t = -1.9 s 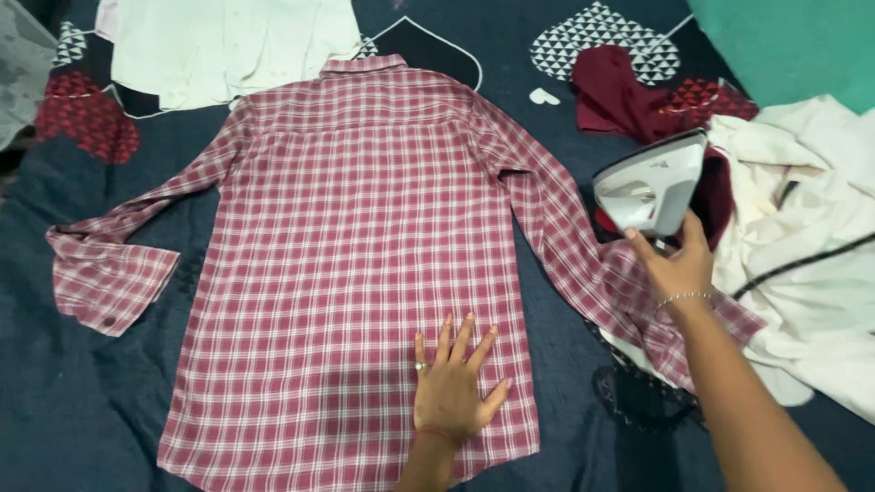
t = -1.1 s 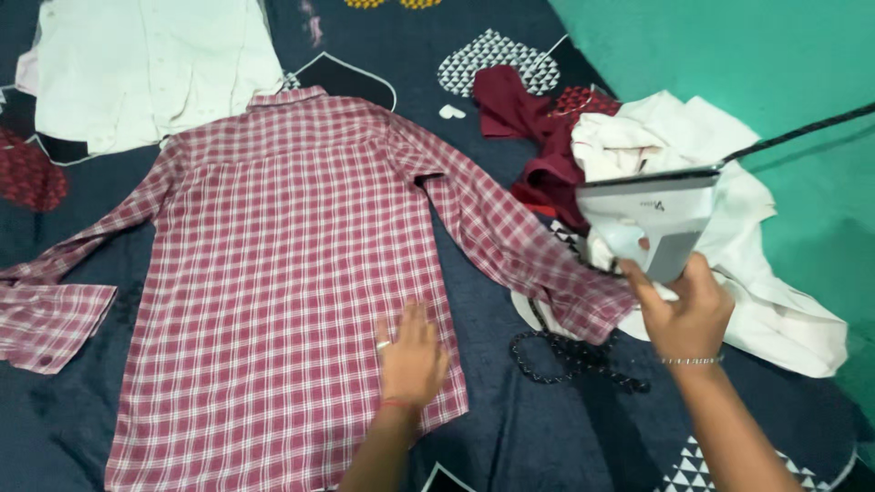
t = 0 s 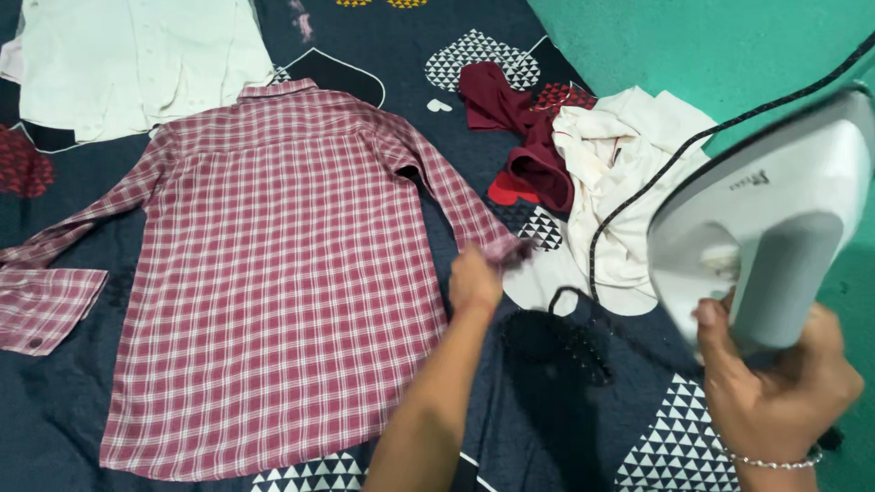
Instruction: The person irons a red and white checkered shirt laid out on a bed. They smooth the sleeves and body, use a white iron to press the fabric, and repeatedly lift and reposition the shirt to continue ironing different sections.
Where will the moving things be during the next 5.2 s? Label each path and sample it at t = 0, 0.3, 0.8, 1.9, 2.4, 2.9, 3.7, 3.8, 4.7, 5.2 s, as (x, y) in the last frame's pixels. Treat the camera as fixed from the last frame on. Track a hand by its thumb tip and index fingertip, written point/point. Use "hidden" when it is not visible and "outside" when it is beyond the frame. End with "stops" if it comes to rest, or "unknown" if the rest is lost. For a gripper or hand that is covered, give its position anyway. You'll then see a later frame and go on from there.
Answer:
white electric iron: (759, 232) (574, 301) (418, 337) (433, 385) (414, 314) (368, 294) (301, 303) (297, 363) (214, 356) (146, 443)
red and white checkered shirt: (280, 273) (278, 286) (314, 257) stops
left hand: (494, 259)/(479, 256) (480, 189)/(463, 162) (317, 385)/(292, 345) (317, 381)/(284, 340) (321, 385)/(287, 342) (313, 383)/(286, 346) (316, 296)/(310, 287) (315, 352)/(302, 335) (220, 349)/(211, 327) (158, 432)/(140, 408)
right hand: (705, 310)/(746, 306) (582, 333)/(593, 324) (412, 294)/(431, 310) (430, 332)/(461, 349) (414, 273)/(441, 283) (358, 249)/(383, 267) (373, 342)/(400, 297) (372, 343)/(401, 297) (375, 351)/(402, 304) (270, 318)/(303, 281)

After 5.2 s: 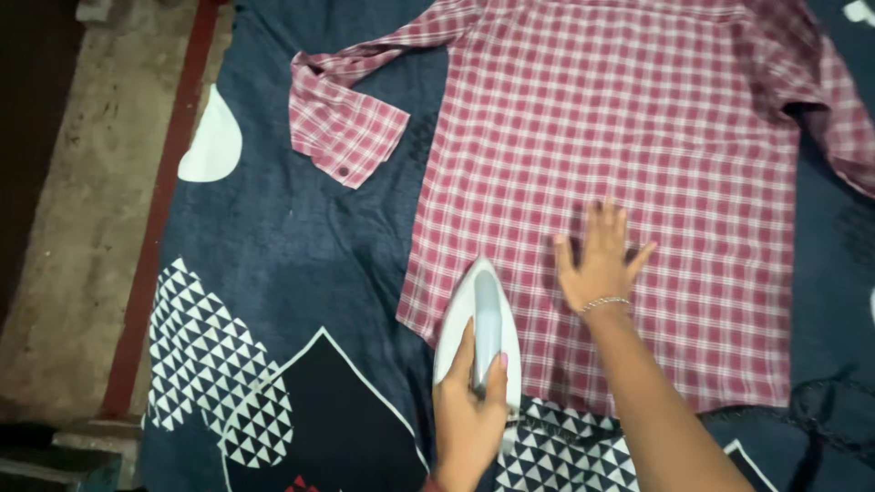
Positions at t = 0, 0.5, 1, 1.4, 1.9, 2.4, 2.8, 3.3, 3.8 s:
white electric iron: (479, 344) (424, 288) (429, 172) (472, 152) (503, 195) (539, 114) (548, 42) (547, 49) (593, 60)
left hand: (497, 342)/(468, 302) (439, 300)/(412, 267) (445, 172)/(435, 152) (479, 145)/(470, 131) (522, 198)/(510, 175) (560, 115)/(554, 100) (566, 30)/(549, 24) (567, 34)/(551, 31) (617, 41)/(599, 29)
right hand: (565, 239)/(605, 207) (525, 232)/(559, 194) (520, 242)/(556, 205) (530, 239)/(544, 205) (564, 200)/(584, 171) (661, 127)/(693, 96) (666, 127)/(704, 91) (587, 32)/(588, 6) (693, 65)/(717, 21)

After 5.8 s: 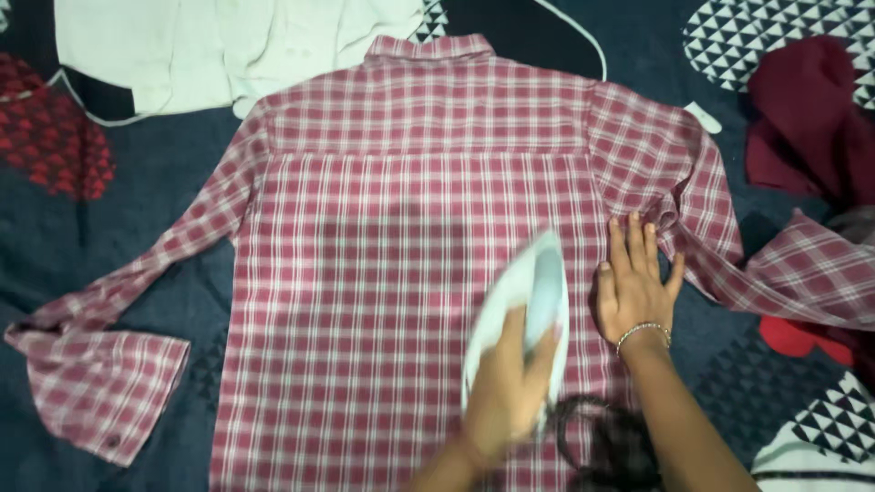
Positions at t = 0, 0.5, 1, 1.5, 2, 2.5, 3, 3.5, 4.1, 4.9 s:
white electric iron: (520, 328) (546, 221) (546, 331) (571, 426) (572, 330) (516, 229) (429, 262) (332, 384) (220, 466) outside
left hand: (555, 332)/(547, 299) (581, 197)/(560, 194) (583, 313)/(566, 300) (624, 419)/(592, 384) (502, 312)/(482, 285) (322, 371)/(282, 330) (320, 371)/(277, 329) (300, 380)/(274, 333) (212, 379)/(189, 352) (211, 406)/(206, 389)
right hand: (605, 268)/(616, 219) (610, 264)/(621, 221) (607, 269)/(616, 247) (645, 354)/(641, 346) (596, 304)/(584, 309) (529, 207)/(529, 209) (458, 234)/(472, 220) (374, 351)/(398, 320) (281, 438)/(310, 391) outside/(283, 490)

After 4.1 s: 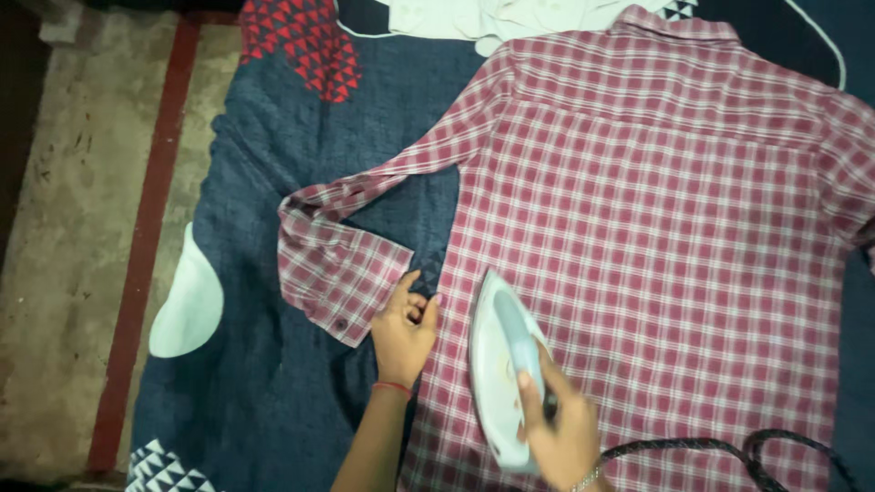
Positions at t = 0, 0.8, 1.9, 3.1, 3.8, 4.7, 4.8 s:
white electric iron: (509, 369) (496, 486) outside outside stops
red and white checkered shirt: (643, 280) (643, 280) (643, 280) (650, 294) (635, 330) outside hidden
left hand: (436, 300)/(420, 272) (427, 325)/(422, 309) (740, 426)/(720, 383) (819, 335)/(785, 308) (741, 247)/(709, 227) unknown
right hand: (520, 363)/(532, 329) (494, 434)/(494, 412) outside outside (770, 445)/(752, 394) outside unknown

